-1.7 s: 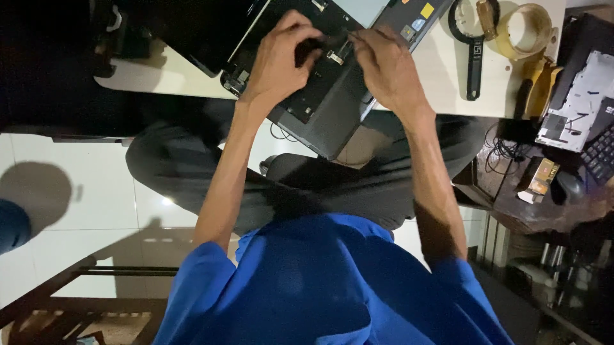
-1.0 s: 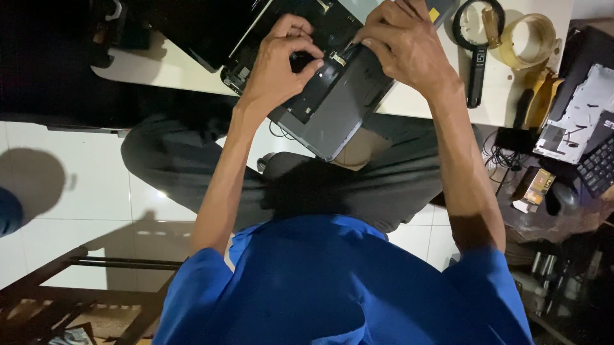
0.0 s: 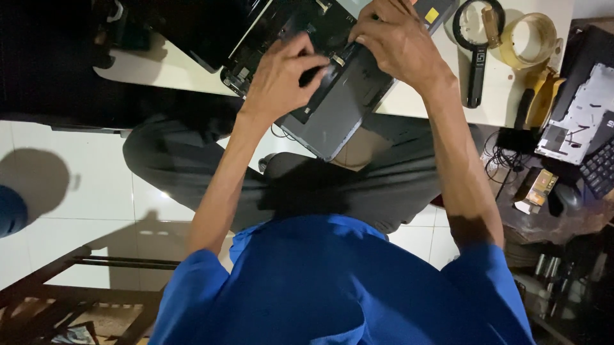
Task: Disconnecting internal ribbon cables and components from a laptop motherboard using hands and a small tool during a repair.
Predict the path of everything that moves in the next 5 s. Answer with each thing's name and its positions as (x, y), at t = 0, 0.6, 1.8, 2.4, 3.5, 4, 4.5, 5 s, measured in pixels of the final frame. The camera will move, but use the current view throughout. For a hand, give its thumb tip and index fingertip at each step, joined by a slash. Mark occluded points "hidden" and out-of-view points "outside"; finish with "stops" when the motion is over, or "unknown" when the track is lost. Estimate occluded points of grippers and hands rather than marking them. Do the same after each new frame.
left hand: (327, 71)/(326, 61) (342, 96)/(336, 62) (341, 94)/(339, 60) (340, 95)/(341, 59) (343, 95)/(337, 59) stops

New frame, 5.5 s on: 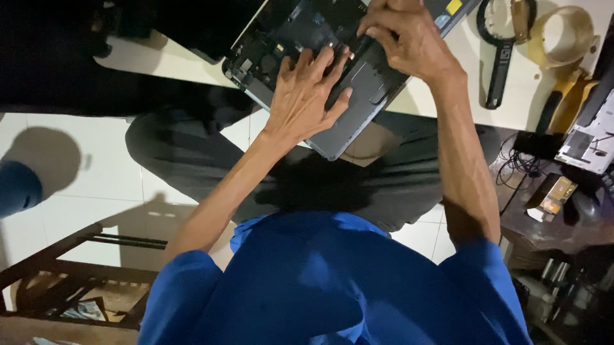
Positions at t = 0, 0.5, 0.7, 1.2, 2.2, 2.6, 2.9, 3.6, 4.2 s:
small thin screwdriver: (362, 36) (366, 39) (368, 40) (353, 52) (349, 54) (353, 52) (354, 48) stops
left hand: (348, 88)/(344, 48) (305, 81)/(314, 63) (286, 97)/(296, 86) (289, 103)/(299, 91) (289, 104)/(299, 93) (290, 104)/(299, 91) (290, 104)/(299, 91) (289, 103)/(300, 91) (295, 102)/(302, 91)
right hand: (368, 24)/(363, 30) (400, 14)/(389, 16) (368, 45)/(371, 35) (341, 53)/(346, 44) (343, 47)/(348, 48) (345, 55)/(348, 45) (347, 49)/(349, 44) stops

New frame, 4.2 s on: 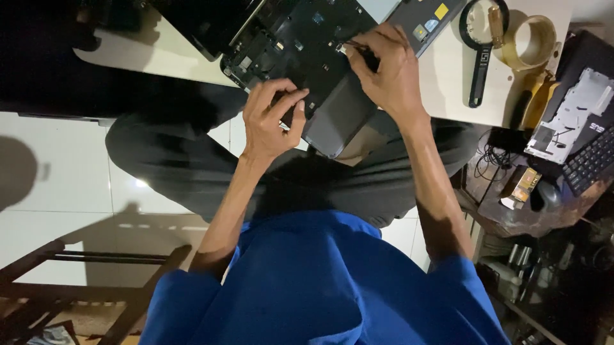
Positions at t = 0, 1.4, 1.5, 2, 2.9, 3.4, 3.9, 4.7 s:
small thin screwdriver: (357, 46) (356, 39) (356, 39) (355, 48) (350, 51) (352, 51) (355, 47) (380, 51)
left hand: (301, 101)/(307, 90) (326, 56)/(322, 48) (327, 56)/(323, 48) (324, 55)/(319, 50) (323, 53)/(319, 50) (325, 52)/(317, 50) (326, 56)/(322, 48) (341, 45)/(330, 45)
right hand: (350, 49)/(351, 43) (351, 39)/(348, 37) (349, 37)/(346, 36) (344, 50)/(349, 43) (345, 51)/(348, 46) (348, 52)/(350, 49) (348, 52)/(350, 49) (375, 58)/(370, 47)

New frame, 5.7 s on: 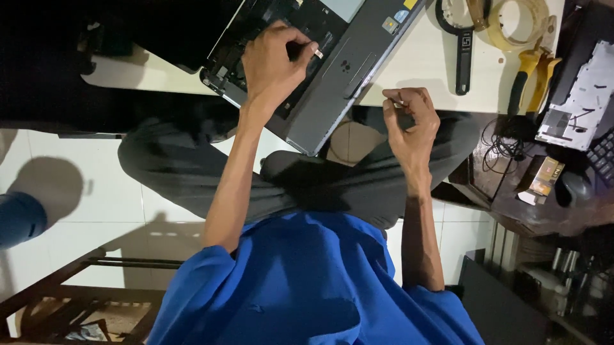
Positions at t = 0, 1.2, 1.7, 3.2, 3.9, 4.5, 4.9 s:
small thin screwdriver: (397, 102) (390, 104) (389, 105) (392, 96) (373, 91) (357, 119) (354, 123)
left hand: (314, 46)/(306, 50) (312, 46)/(306, 50) (311, 41)/(305, 46) (246, 110)/(227, 91) (312, 160)/(291, 109) (326, 139)/(305, 101) (327, 136)/(305, 100)
right hand: (389, 101)/(385, 94) (383, 105)/(380, 96) (381, 105)/(379, 97) (390, 88)/(382, 93) (374, 95)/(364, 90) (346, 119)/(342, 125) (343, 120)/(341, 137)

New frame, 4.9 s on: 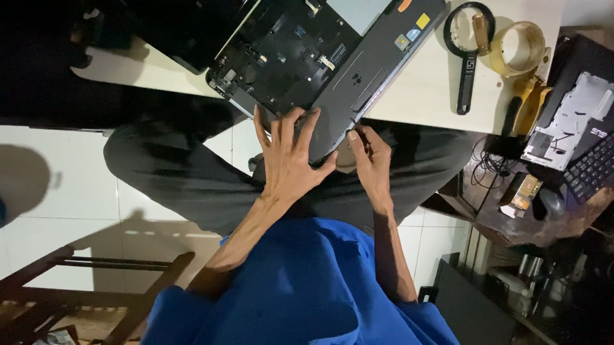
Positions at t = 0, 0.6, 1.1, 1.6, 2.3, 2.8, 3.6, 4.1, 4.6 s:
open black and gray laptop: (299, 53) (299, 53) (299, 53) (299, 53) (296, 58) (314, 35) (329, 5) (329, 9) (313, 16)
small thin screwdriver: (362, 134) (356, 138) (357, 142) (359, 140) (348, 139) (393, 120) (431, 99) (423, 103) (378, 116)
left hand: (336, 146)/(319, 109) (317, 165)/(261, 126) (314, 157)/(296, 116) (331, 154)/(326, 117) (170, 54)/(166, 84) (173, 57)/(178, 88) (198, 50)/(197, 27) (198, 48)/(192, 24) (185, 24)/(185, 39)
right hand: (352, 130)/(348, 147) (349, 139)/(348, 151) (346, 139)/(345, 152) (350, 139)/(346, 144) (331, 147)/(330, 148) (368, 130)/(368, 132) (404, 103)/(402, 120) (400, 105)/(398, 124) (361, 120)/(371, 137)

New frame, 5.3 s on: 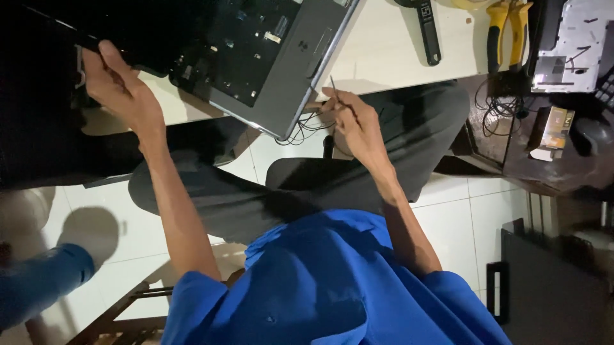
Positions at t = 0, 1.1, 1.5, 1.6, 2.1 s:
open black and gray laptop: (240, 27) (232, 21) stops
small thin screwdriver: (335, 91) (408, 86) (395, 13) (392, 2) outside
left hand: (108, 54)/(122, 60) outside outside outside outside
right hand: (340, 107)/(326, 105) (410, 98)/(401, 85) (399, 25)/(395, 15) (393, 12)/(390, 1) (396, 2)/outside

